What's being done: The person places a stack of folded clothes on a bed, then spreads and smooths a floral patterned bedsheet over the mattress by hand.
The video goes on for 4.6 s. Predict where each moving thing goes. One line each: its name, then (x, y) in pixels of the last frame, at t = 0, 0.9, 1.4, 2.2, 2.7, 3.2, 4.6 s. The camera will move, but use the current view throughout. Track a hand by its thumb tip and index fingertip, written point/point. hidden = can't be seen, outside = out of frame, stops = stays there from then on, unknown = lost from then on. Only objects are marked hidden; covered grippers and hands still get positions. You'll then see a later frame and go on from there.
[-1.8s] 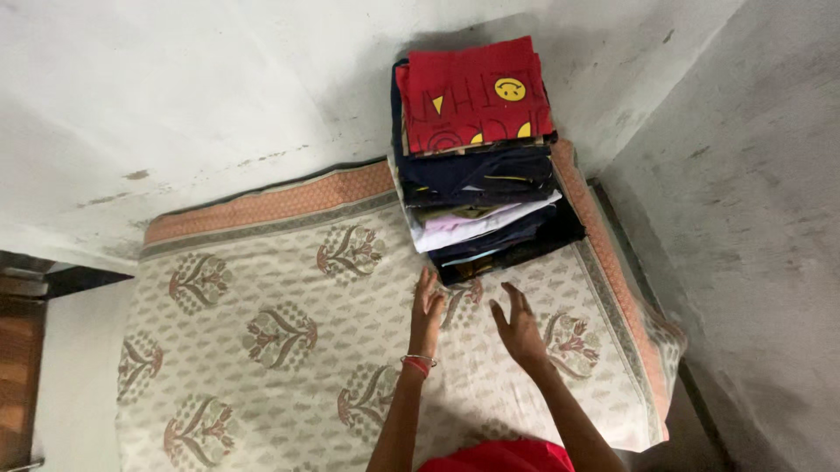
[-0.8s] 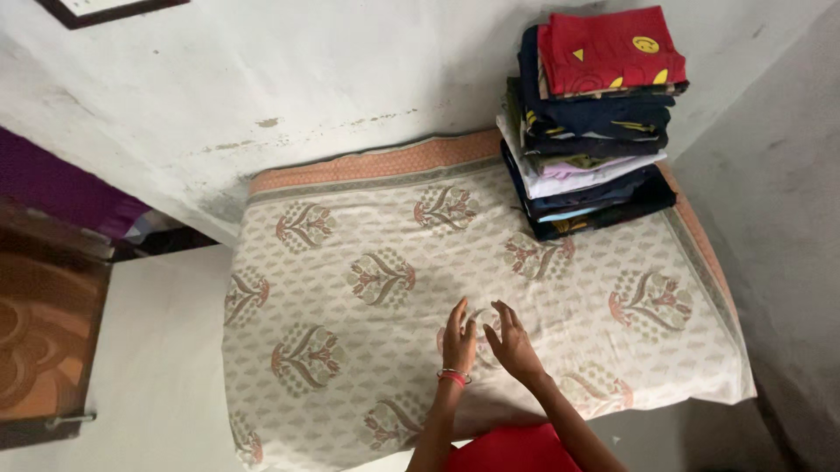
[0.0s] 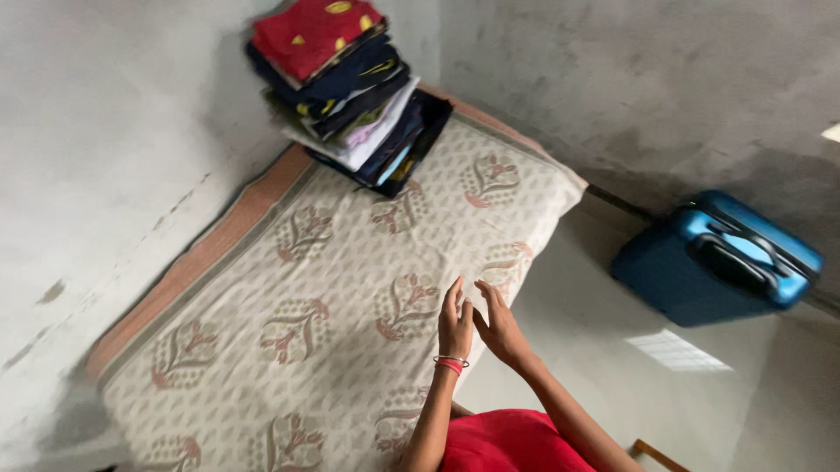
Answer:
left hand: (467, 302)/(460, 279) (676, 415)/(682, 386) (797, 368)/(809, 351) outside outside outside outside
right hand: (473, 312)/(479, 282) (686, 428)/(709, 406) (795, 387)/(834, 377) outside outside outside outside

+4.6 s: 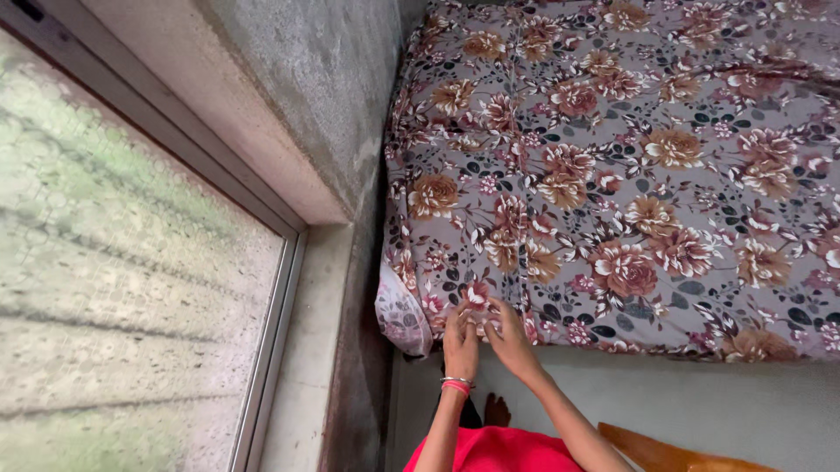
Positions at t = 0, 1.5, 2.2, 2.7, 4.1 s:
grey floral bedsheet: (610, 184) (574, 200) (573, 194) (543, 201) (544, 224)
left hand: (469, 322)/(465, 302) (377, 296)/(370, 304) (371, 307)/(363, 313) (367, 316)/(363, 325) (394, 332)/(389, 330)
right hand: (486, 323)/(492, 297) (474, 261)/(489, 257) (516, 255)/(527, 244) (447, 270)/(444, 260) (423, 284)/(422, 268)

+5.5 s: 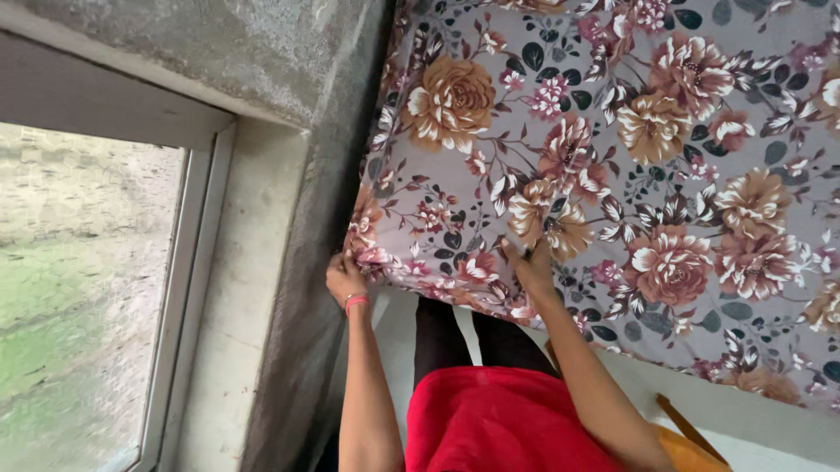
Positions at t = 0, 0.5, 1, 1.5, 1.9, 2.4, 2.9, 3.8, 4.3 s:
grey floral bedsheet: (610, 170) (618, 189) (607, 209) (581, 234) (604, 236) (609, 226) (567, 242) (562, 253) (551, 256)
left hand: (343, 249)/(345, 254) (344, 261)/(346, 262) (388, 276)/(390, 278) (386, 270)/(386, 271) (381, 270)/(380, 273) (385, 271)/(389, 278) (381, 273)/(381, 279) (373, 259)/(401, 255) (393, 243)/(424, 234)
right hand: (505, 244)/(524, 232) (507, 274)/(514, 281) (549, 302)/(540, 304) (544, 314)/(538, 312) (541, 328)/(535, 329) (520, 319)/(509, 320) (513, 309)/(510, 307) (520, 298)/(505, 289) (538, 287)/(519, 269)

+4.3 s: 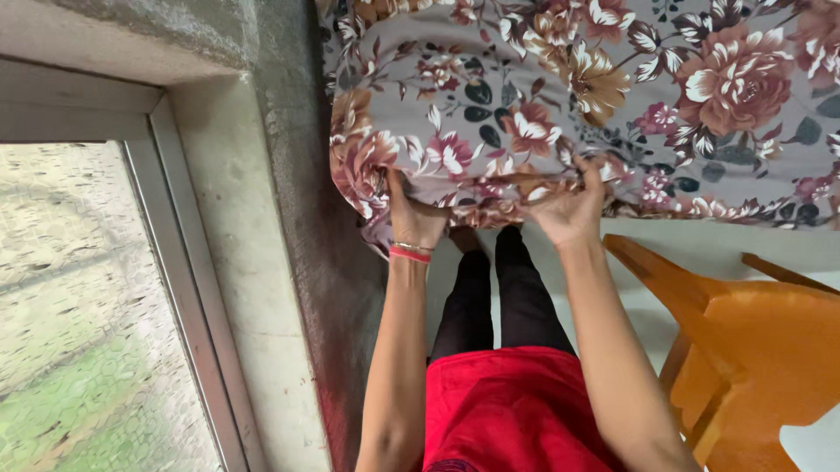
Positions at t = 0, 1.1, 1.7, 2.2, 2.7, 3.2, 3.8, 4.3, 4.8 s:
grey floral bedsheet: (584, 111) (520, 116) (525, 131) (525, 141) (539, 140) (556, 129) (585, 130) (603, 133) (634, 132)
left hand: (390, 168)/(424, 147) (418, 141)/(437, 128) (375, 207)/(370, 191) (382, 235)/(378, 236) (453, 228)/(439, 213) (532, 211)/(534, 194) (566, 238)/(562, 205) (563, 226)/(562, 222) (590, 188)/(594, 183)
right hand: (579, 158)/(548, 148) (425, 238)/(434, 199) (408, 243)/(413, 215) (425, 260)/(432, 239) (492, 225)/(514, 198) (590, 194)/(618, 169) (646, 214)/(661, 195) (701, 207)/(696, 207) (724, 203)/(708, 199)

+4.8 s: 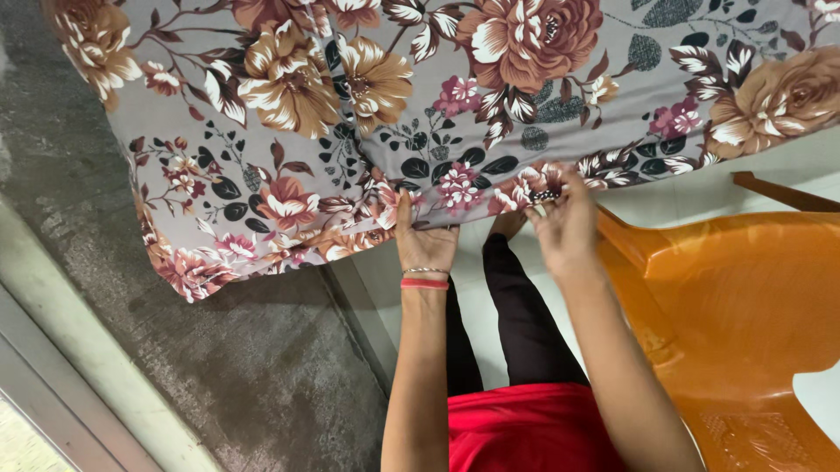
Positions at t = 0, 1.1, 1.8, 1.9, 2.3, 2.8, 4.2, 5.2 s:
grey floral bedsheet: (433, 118) (411, 123) (397, 122) (397, 123) (395, 124) (399, 112) (517, 23) outside
left hand: (404, 194)/(418, 184) (400, 180)/(423, 170) (413, 190)/(425, 178) (417, 193)/(426, 179) (415, 202)/(415, 198) (462, 214)/(465, 230) (647, 107)/(622, 45) (640, 108)/(598, 57)
right hand: (560, 173)/(551, 169) (460, 223)/(471, 191) (484, 176)/(494, 151) (487, 174)/(493, 151) (533, 178)/(536, 158) (591, 178)/(590, 163) (694, 77)/(739, 25) (687, 80)/(732, 28)

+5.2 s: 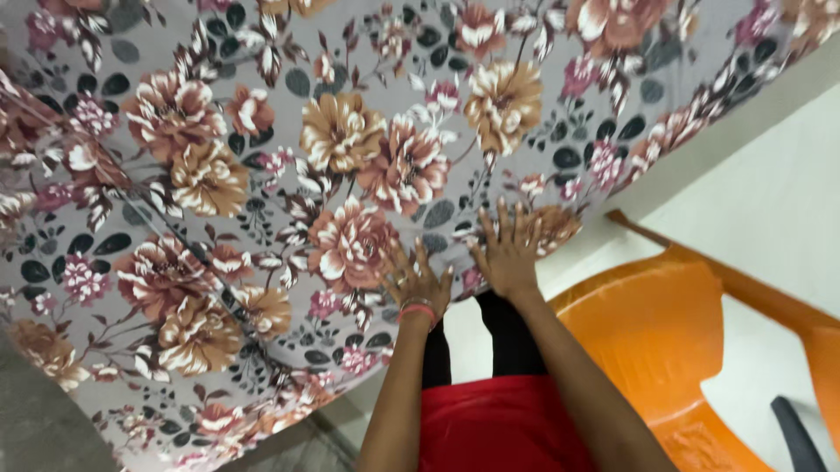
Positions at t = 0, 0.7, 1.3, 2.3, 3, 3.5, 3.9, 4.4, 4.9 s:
grey floral bedsheet: (354, 184) (434, 147) (419, 176) (428, 198) (420, 201) (405, 205) (405, 217) (403, 225) (390, 225)
left hand: (452, 268)/(414, 239) (458, 252)/(409, 241) (472, 259)/(448, 270) (470, 228)/(488, 226) (475, 234)/(498, 225) (480, 239)/(504, 221) (490, 246)/(507, 243) (410, 315)/(417, 297) (397, 325)/(381, 347)
right hand: (471, 247)/(483, 211) (531, 234)/(513, 210) (560, 199)/(554, 204) (529, 276)/(521, 245) (522, 259)/(522, 225) (523, 238)/(525, 222) (535, 251)/(541, 234) (572, 224)/(574, 211) (576, 215)/(591, 213)

